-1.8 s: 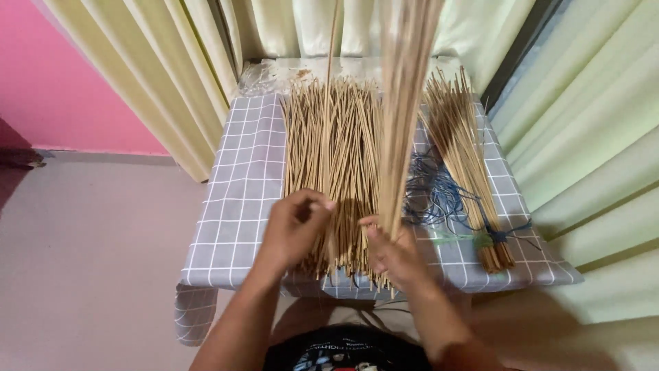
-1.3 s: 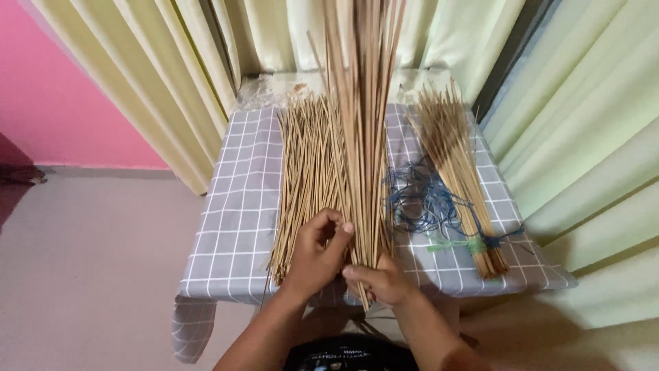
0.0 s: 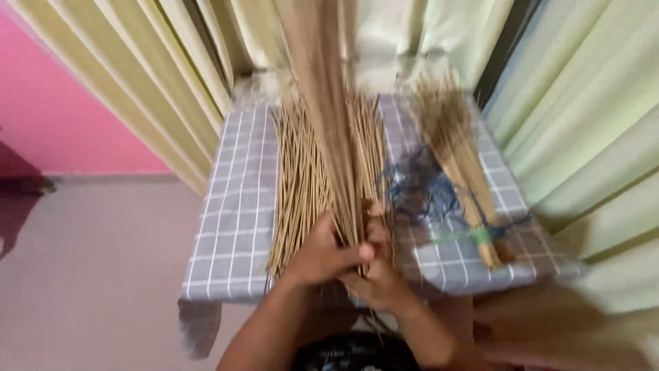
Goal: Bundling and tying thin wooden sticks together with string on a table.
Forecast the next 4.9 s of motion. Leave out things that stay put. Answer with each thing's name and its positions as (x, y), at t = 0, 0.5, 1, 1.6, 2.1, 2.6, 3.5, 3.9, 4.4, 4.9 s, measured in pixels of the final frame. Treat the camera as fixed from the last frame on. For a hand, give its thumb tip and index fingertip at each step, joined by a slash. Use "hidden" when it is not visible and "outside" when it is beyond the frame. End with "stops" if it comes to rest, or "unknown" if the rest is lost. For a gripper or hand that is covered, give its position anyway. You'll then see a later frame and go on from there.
untrimmed bundle of thin wooden sticks: (332, 129) (487, 125) (500, 148) (499, 176) (519, 168) (535, 160) (484, 112) (513, 121) (503, 136) (296, 118)
left hand: (371, 253)/(372, 204) (376, 239)/(375, 230) (402, 321)/(393, 309) (425, 338)/(419, 311) (406, 330)/(412, 331) (401, 313)/(393, 300) (427, 287)/(428, 262) (411, 277)/(410, 237) (387, 258)/(382, 236) (352, 160)/(373, 165)
right hand: (338, 270)/(335, 243) (414, 215)/(417, 244) (445, 191)/(449, 218) (448, 213)/(448, 234) (395, 279)/(403, 303) (434, 228)/(437, 257) (425, 213)/(431, 240) (433, 215)/(437, 251) (432, 221)/(435, 246) (333, 236)/(352, 253)

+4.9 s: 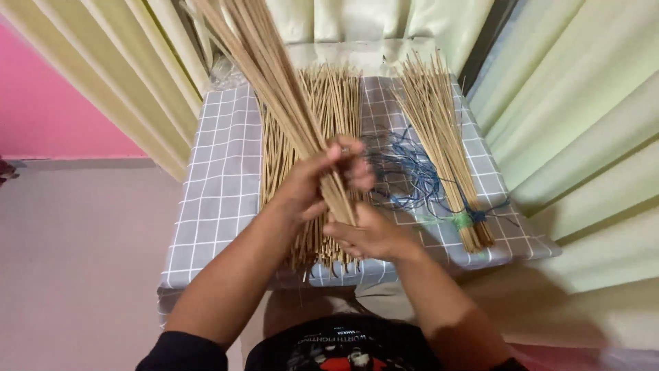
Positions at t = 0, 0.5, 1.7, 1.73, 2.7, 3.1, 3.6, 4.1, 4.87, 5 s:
untrimmed bundle of thin wooden sticks: (283, 98) (164, 108) (154, 145) (162, 143) (441, 89) (445, 94) (424, 93) (421, 119) (372, 112) (240, 127)
left hand: (340, 142)/(361, 148) (285, 149)/(286, 188) (280, 224)/(281, 243) (283, 220)/(283, 242) (318, 206)/(318, 212) (295, 221)/(288, 219) (244, 229)/(246, 216) (374, 266)/(368, 268) (345, 249)/(336, 214) (332, 232)/(337, 197)
right hand: (321, 219)/(340, 235) (323, 232)/(323, 225) (301, 283)/(300, 271) (300, 285)/(302, 276) (398, 199)/(400, 215) (399, 201)/(401, 216) (384, 207)/(388, 219) (364, 226)/(354, 224) (364, 229)/(368, 241) (313, 273)/(335, 281)

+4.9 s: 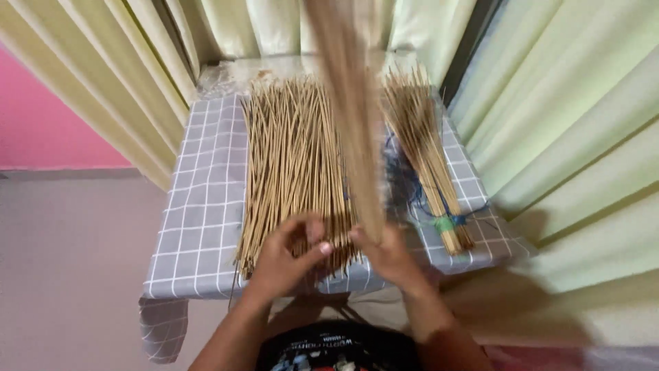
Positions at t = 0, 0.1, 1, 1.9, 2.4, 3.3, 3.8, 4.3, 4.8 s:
untrimmed bundle of thin wooden sticks: (353, 118) (222, 133) (106, 222) (399, 112) (388, 114) (382, 110) (299, 123) (303, 126) (441, 113)
left hand: (329, 253)/(320, 219) (315, 236)/(320, 201) (246, 260)/(254, 285) (305, 152)/(300, 156) (313, 153)/(308, 154) (287, 119)/(282, 105) (304, 181)/(303, 175) (296, 215)/(297, 194) (214, 225)/(216, 221)
right hand: (348, 233)/(352, 246) (297, 278)/(320, 285) (285, 299)/(284, 285) (378, 203)/(372, 213) (373, 207)/(378, 224) (370, 208)/(376, 226) (330, 267)/(320, 265) (324, 265)/(335, 266) (384, 217)/(386, 239)

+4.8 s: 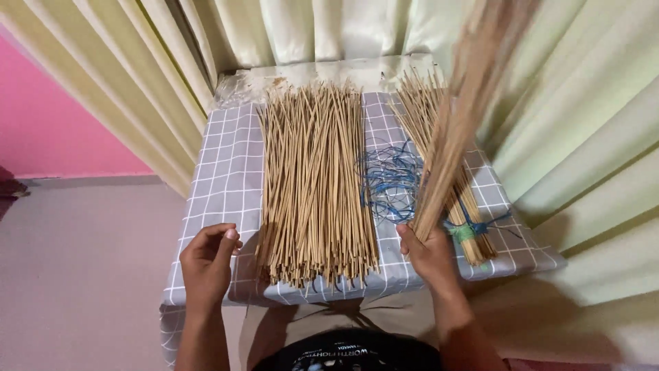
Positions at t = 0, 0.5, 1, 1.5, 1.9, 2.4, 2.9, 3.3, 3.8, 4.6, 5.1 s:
untrimmed bundle of thin wooden sticks: (460, 118) (465, 97) (290, 138) (88, 265) (104, 163) (80, 254) (104, 224) (131, 236) (120, 244) (133, 240) (155, 238)
left hand: (233, 232)/(235, 227) (261, 243)/(221, 204) (318, 277)/(327, 227) (134, 249)/(131, 266) (216, 198)/(212, 218) (188, 236)/(202, 271) (241, 271)/(256, 300) (247, 260)/(255, 294) (243, 271)/(253, 301) (297, 247)/(313, 210) (277, 223)/(277, 226)
right hand: (401, 225)/(404, 247) (400, 224)/(402, 245) (327, 283)/(332, 291) (454, 238)/(484, 194) (413, 222)/(430, 191) (339, 270)/(333, 232) (289, 318)/(278, 305) (280, 312)/(287, 310) (276, 313)/(263, 293) (323, 252)/(316, 250) (330, 226)/(320, 196)

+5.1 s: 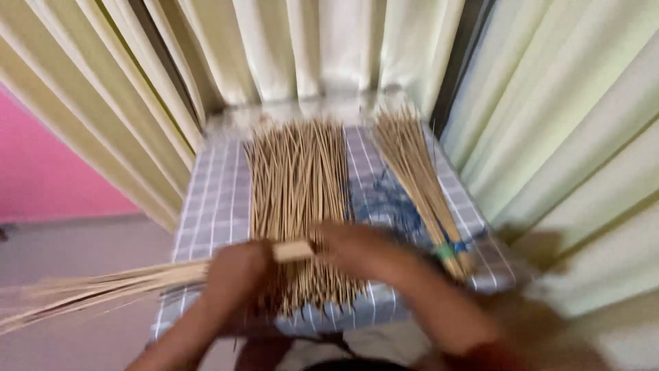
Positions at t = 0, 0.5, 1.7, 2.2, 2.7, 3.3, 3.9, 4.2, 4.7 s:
untrimmed bundle of thin wooden sticks: (144, 280) (132, 301) (120, 245) (138, 239) (145, 234) (199, 240) (216, 224) (202, 235) (192, 250)
length of blue string: hidden (382, 196) (438, 7) hidden hidden (321, 244) (329, 210) (316, 221) (290, 245)
left hand: (266, 258)/(265, 261) (238, 261)/(227, 267) (241, 204)/(237, 214) (244, 215)/(235, 218) (252, 218)/(245, 216) (320, 262)/(293, 252) (320, 216)/(303, 236) (322, 232)/(293, 239) (311, 241)/(298, 211)
right hand: (317, 257)/(306, 229) (390, 209)/(387, 196) outside/(448, 6) unknown

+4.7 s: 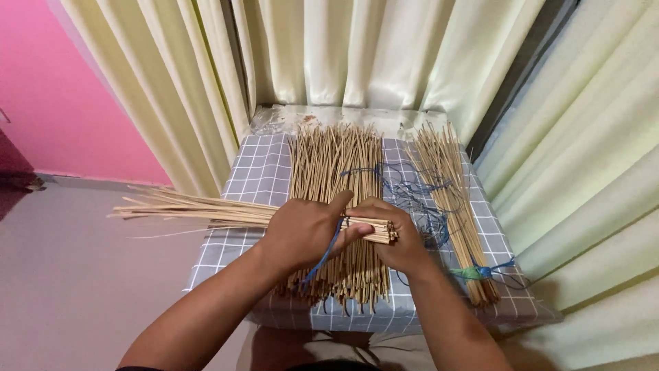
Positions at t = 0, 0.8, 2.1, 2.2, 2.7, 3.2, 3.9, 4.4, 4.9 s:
untrimmed bundle of thin wooden sticks: (252, 215) (226, 211) (236, 210) (218, 202) (234, 207) (222, 211) (256, 219) (262, 246) (232, 235)
length of blue string: (338, 229) (335, 218) (336, 215) (333, 210) (343, 212) (330, 211) (354, 253) (354, 266) (352, 252)
left hand: (363, 228)/(349, 200) (347, 212)/(332, 206) (348, 201)/(335, 206) (343, 199)/(330, 197) (354, 207)/(337, 203) (339, 210)/(324, 215) (361, 247)/(344, 241) (351, 259)/(339, 256) (353, 254)/(339, 249)
right hand: (357, 223)/(346, 212) (364, 285)/(349, 269) (352, 289)/(348, 288) (379, 275)/(357, 253) (360, 257)/(344, 250) (364, 320)/(341, 309) (379, 218)/(374, 215) (373, 220)/(356, 219) (368, 235)/(358, 240)

